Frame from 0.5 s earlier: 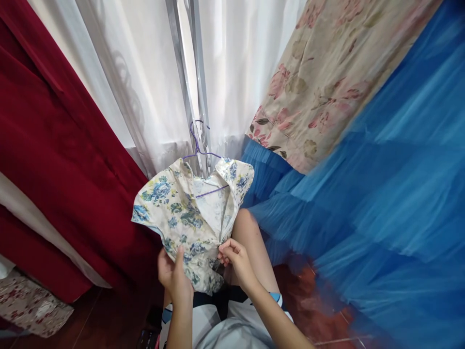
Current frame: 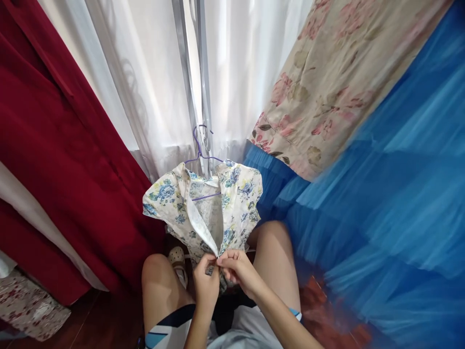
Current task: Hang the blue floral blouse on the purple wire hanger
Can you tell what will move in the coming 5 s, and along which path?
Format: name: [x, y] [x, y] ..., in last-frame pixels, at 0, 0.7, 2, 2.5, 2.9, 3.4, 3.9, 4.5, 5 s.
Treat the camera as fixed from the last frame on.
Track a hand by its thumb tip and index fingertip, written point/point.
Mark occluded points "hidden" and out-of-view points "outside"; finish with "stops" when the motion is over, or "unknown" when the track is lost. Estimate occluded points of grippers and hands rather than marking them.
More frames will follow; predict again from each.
blue floral blouse: [205, 213] [205, 223] [229, 254] [246, 279] [250, 233] [209, 233] [208, 231] [207, 206] [210, 220]
purple wire hanger: [202, 177] [202, 177] [202, 177] [202, 177] [202, 177] [189, 166] [191, 174] [199, 163] [199, 165]
left hand: [219, 262]/[220, 262] [200, 218]/[200, 202] [257, 254]/[259, 267] [237, 267]/[239, 263] [221, 257]/[217, 261] [177, 247]/[178, 237] [163, 257]/[167, 258] [163, 159]/[164, 154] [161, 180]/[164, 179]
right hand: [218, 261]/[221, 269] [209, 182]/[209, 186] unknown

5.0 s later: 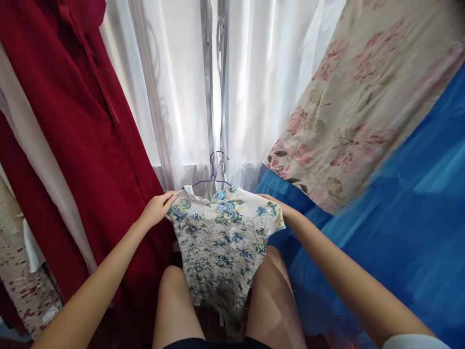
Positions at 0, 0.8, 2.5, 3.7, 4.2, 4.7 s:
blue floral blouse: [222, 242] [223, 236] [217, 244] [217, 239] [232, 233] [230, 239]
purple wire hanger: [214, 184] [212, 175] [225, 194] stops
left hand: [179, 197]/[181, 195] [188, 181]/[189, 178] [201, 276]/[199, 268] [189, 283]/[183, 277] [230, 302]/[233, 309] [222, 270]/[223, 256]

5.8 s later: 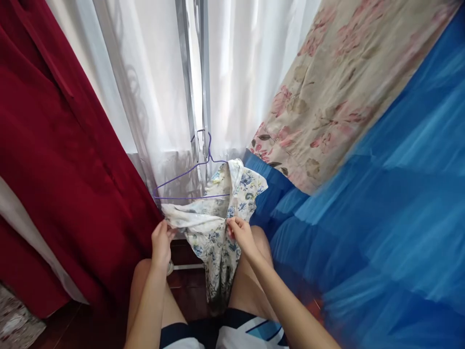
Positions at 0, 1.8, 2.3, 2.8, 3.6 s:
blue floral blouse: [222, 221] [231, 258] [214, 278] [198, 245] [183, 228]
left hand: [169, 218]/[170, 222] [201, 246]/[205, 235] [190, 284]/[197, 278] [153, 244]/[155, 248] [125, 184]/[134, 184]
right hand: [228, 219]/[230, 228] [226, 237]/[228, 242] [231, 253]/[221, 250] [212, 197]/[215, 193] [208, 204]/[219, 214]

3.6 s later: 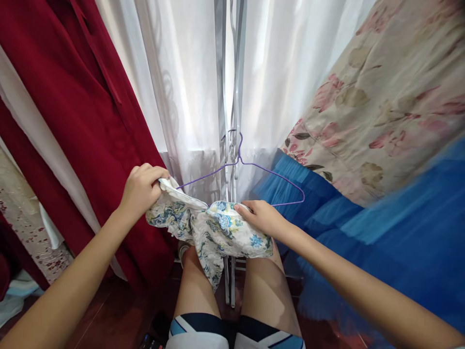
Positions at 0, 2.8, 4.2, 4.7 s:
blue floral blouse: [212, 228] [260, 223] [224, 235] [214, 243]
purple wire hanger: [240, 184] [245, 164] [218, 163] [223, 173]
left hand: [161, 181]/[169, 182] [238, 163]/[239, 163] [237, 136]/[252, 152] unknown
right hand: [237, 207]/[247, 218] [297, 274]/[288, 253] [259, 322]/[233, 302] [250, 265]/[245, 264]

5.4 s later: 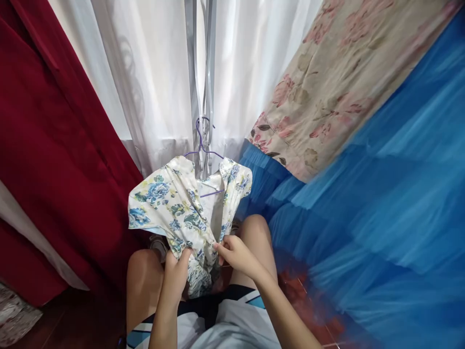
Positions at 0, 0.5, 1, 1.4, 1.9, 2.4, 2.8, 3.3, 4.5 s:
blue floral blouse: [190, 215] [189, 215] [187, 212] [193, 211] [201, 202] [203, 207] [206, 204] [198, 188] [256, 231]
purple wire hanger: [204, 171] [206, 170] [211, 170] [209, 147] stops
right hand: [215, 245]/[222, 255] [208, 236]/[210, 241] [204, 243]/[203, 244] [216, 248]/[217, 253] [209, 228]/[213, 236] [208, 171]/[206, 177] [212, 172]/[214, 181] [211, 199]/[216, 206] [261, 195]/[259, 187]

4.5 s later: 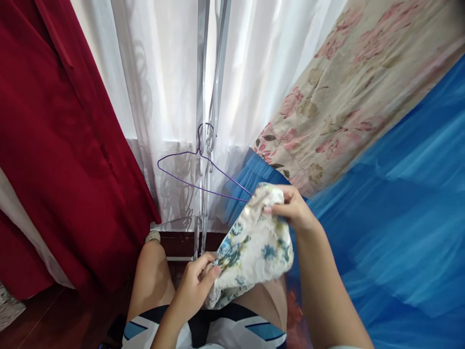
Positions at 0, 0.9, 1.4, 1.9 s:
blue floral blouse: [251, 247] [203, 214] [200, 212] [206, 212]
purple wire hanger: [201, 174] [193, 168] [200, 160] [200, 160]
left hand: [221, 268]/[222, 266] [143, 201]/[148, 201] [173, 153]/[173, 146] [185, 162]/[186, 156]
right hand: [260, 209]/[258, 200] [219, 167]/[216, 163] unknown

